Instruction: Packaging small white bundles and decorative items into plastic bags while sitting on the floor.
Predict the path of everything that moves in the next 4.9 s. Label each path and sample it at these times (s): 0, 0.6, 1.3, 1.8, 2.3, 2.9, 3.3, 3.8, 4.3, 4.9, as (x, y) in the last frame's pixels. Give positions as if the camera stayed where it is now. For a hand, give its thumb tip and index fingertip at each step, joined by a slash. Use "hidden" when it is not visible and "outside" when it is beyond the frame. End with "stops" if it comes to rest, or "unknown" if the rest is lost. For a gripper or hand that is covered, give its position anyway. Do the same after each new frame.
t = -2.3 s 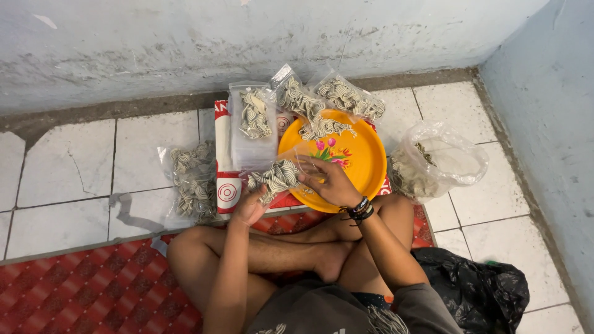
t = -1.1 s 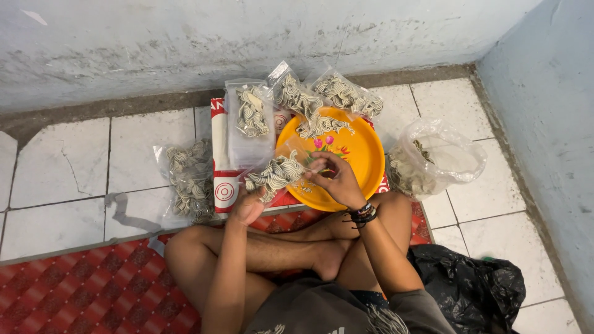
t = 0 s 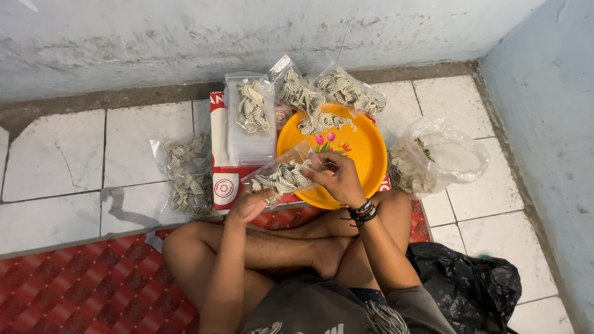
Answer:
clear zip bag filled with striped spiral pieces: (282, 176) (282, 175) (281, 177) (284, 180) (298, 203) (299, 188) (301, 194) (301, 193) (300, 196) (301, 198)
left hand: (279, 192)/(276, 165) (274, 191)/(271, 165) (276, 193)/(273, 166) (239, 172)/(262, 165) (307, 186)/(304, 170) (301, 172)/(290, 170) (296, 174)/(290, 169) (290, 174)/(289, 169) (295, 179)/(293, 177) (302, 180)/(300, 180)
right hand: (305, 175)/(313, 161) (306, 173)/(315, 156) (302, 180)/(300, 169) (311, 169)/(303, 172) (312, 185)/(306, 183) (319, 176)/(333, 161) (323, 175)/(332, 162) (326, 178)/(334, 163) (323, 188)/(321, 171) (311, 192)/(315, 175)

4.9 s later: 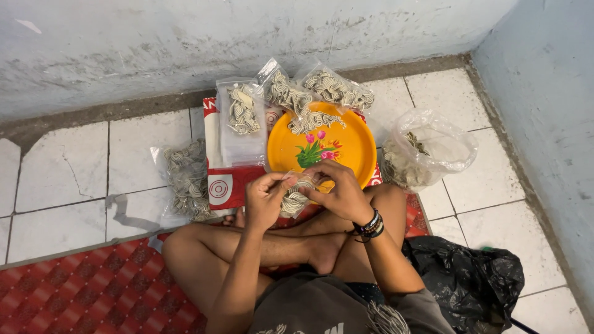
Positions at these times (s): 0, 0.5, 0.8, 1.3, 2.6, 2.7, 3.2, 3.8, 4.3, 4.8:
clear zip bag filled with striped spiral pieces: (294, 198) (293, 198) (291, 189) (300, 191) (306, 202) (307, 205) (311, 207) (311, 219) (300, 205) (295, 216)
left hand: (295, 180)/(293, 180) (291, 181)/(287, 163) (283, 177)/(273, 163) (291, 179)/(279, 165) (305, 189)/(284, 171) (305, 187)/(286, 173) (307, 193)/(291, 180) (304, 202)/(292, 188) (299, 193)/(286, 186) (299, 202)/(289, 196)
right hand: (303, 191)/(307, 174) (306, 191)/(310, 175) (307, 186)/(310, 168) (318, 177)/(317, 173) (317, 179)/(313, 178) (317, 178)/(313, 178) (315, 185)/(313, 185) (307, 194)/(308, 191) (287, 225)/(296, 192) (290, 236)/(296, 207)

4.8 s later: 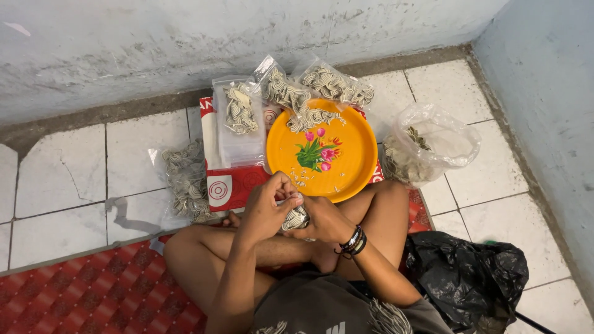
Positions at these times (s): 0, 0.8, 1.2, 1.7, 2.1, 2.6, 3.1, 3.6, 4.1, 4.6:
clear zip bag filled with striped spiral pieces: (296, 215) (302, 208) (296, 215) (302, 213) (293, 203) (277, 102) (248, 68) (181, 133) (182, 155) (182, 155)
left hand: (300, 201)/(289, 195) (289, 208)/(279, 196) (293, 213)/(283, 200) (291, 212)/(281, 196) (276, 192)/(257, 182) (233, 154)/(201, 147) (240, 155)/(214, 144) (249, 163)/(233, 159) (231, 167)/(217, 145) (235, 161)/(221, 145)
right hand: (291, 235)/(297, 205) (295, 226)/(301, 199) (290, 236)/(298, 211) (296, 233)/(298, 205) (301, 233)/(300, 177) (282, 135)/(293, 93) (255, 96)/(264, 58) (181, 156)/(190, 114) (241, 176)/(244, 171) (250, 188)/(243, 165)

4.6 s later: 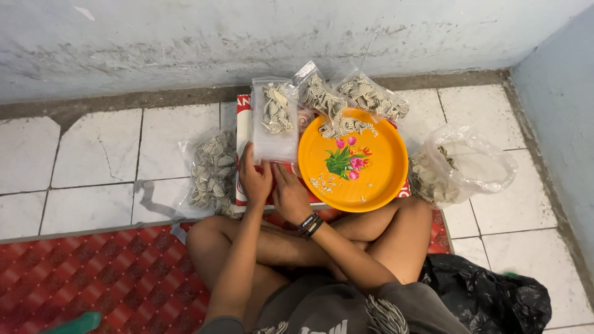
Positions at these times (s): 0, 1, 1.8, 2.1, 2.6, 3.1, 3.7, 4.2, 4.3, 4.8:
empty clear zip bag: hidden (275, 129) (275, 129) (275, 129) (276, 130) (275, 137) (276, 146) (277, 157) (278, 160) (305, 178)
right hand: (277, 189)/(274, 166) (276, 170)/(269, 147) (275, 176)/(273, 160) (274, 176)/(274, 159) (276, 177)/(275, 160) (277, 192)/(277, 174) (286, 189)/(281, 176) (287, 192)/(282, 193) (289, 196)/(286, 193) (328, 183)/(328, 172)

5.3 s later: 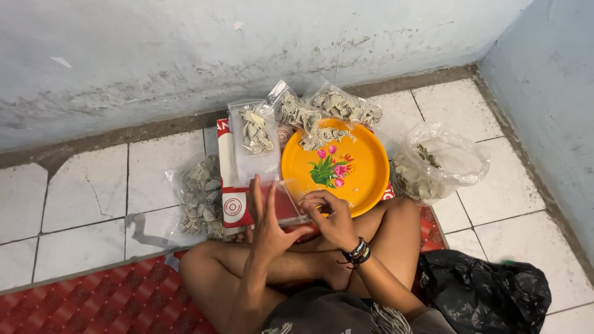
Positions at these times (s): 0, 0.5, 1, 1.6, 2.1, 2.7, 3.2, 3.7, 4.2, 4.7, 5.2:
empty clear zip bag: (285, 203) (297, 215) (302, 218) (301, 220) (289, 220) (278, 226) (272, 229) (284, 225) (290, 227) (309, 219) (305, 206)
left hand: (311, 228)/(276, 184) (321, 237)/(294, 184) (324, 242)/(298, 183) (328, 247)/(298, 183) (328, 238)/(306, 182) (319, 232)/(318, 189) (317, 233)/(330, 202) (333, 244)/(338, 206) (326, 239)/(326, 197) (338, 243)/(331, 192) (328, 222)/(332, 186)
right hand: (304, 205)/(305, 199) (310, 216)/(306, 211) (315, 220)/(310, 207) (312, 219)/(309, 208) (318, 216)/(311, 202) (315, 217)/(309, 213) (306, 220)/(311, 222) (321, 217)/(314, 210) (317, 228)/(317, 221) (328, 218)/(325, 204) (333, 201)/(347, 202)

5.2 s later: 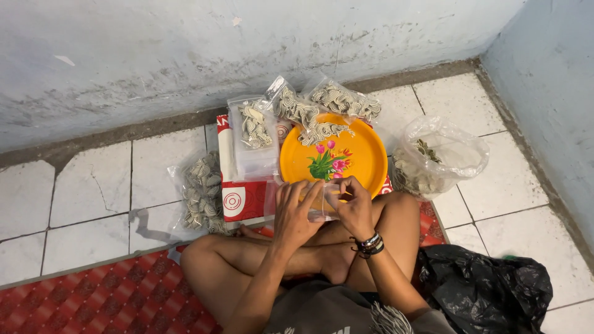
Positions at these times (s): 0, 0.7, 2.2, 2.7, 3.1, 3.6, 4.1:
empty clear zip bag: (299, 199) (307, 194) (305, 186) (306, 187) (313, 188) (290, 178) (272, 184)
left hand: (322, 215)/(325, 179) (321, 209)/(320, 178) (280, 188)/(261, 171) (270, 181)/(267, 175) (315, 213)/(296, 169) (295, 191)/(282, 165) (284, 185)/(267, 166)
right hand: (327, 195)/(341, 195) (319, 213)/(323, 190) (328, 199)/(331, 178) (331, 202)/(333, 183) (323, 202)/(328, 184) (321, 184)/(322, 172) (310, 160)/(316, 137)

